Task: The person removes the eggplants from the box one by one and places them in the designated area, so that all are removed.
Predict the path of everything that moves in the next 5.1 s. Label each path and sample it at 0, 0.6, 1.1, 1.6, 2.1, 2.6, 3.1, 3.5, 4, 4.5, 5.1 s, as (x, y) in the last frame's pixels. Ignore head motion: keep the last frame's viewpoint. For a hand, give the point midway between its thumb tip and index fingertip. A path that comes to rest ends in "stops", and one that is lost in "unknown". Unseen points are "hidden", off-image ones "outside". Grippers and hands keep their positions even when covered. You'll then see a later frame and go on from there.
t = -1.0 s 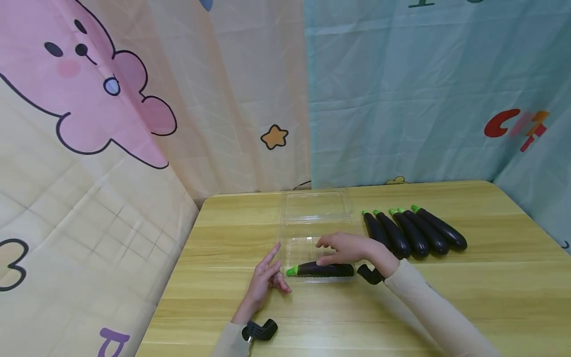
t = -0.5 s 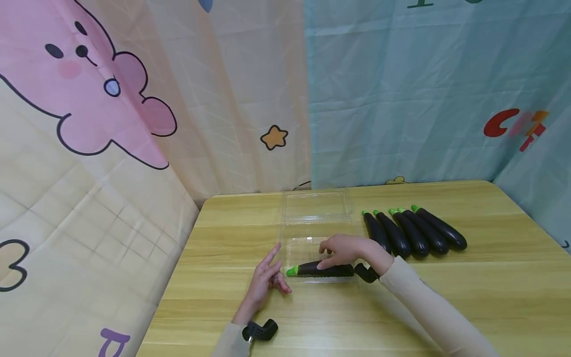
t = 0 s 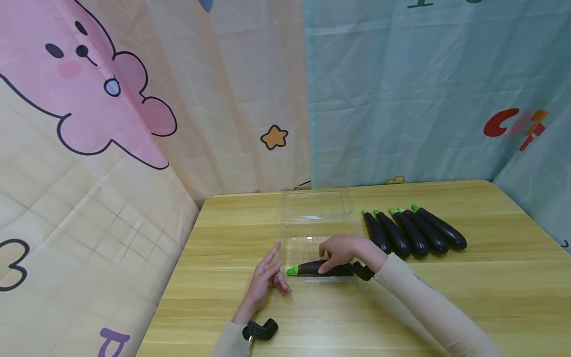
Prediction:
dark purple eggplant with green stem: (321, 269) (321, 268) (321, 268) (319, 258) (320, 246) (324, 234) (343, 221) (365, 211) (400, 204) (435, 198) (454, 205)
right hand: (319, 268) (319, 271) (321, 271) (318, 262) (317, 250) (322, 238) (340, 223) (364, 214) (398, 204) (434, 197) (456, 203)

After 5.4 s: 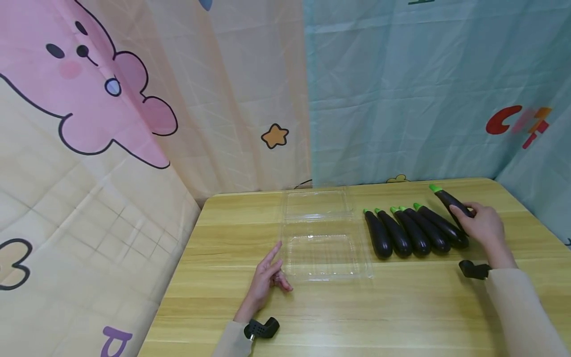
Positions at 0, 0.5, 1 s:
dark purple eggplant with green stem: (456, 207) (457, 217) (455, 220)

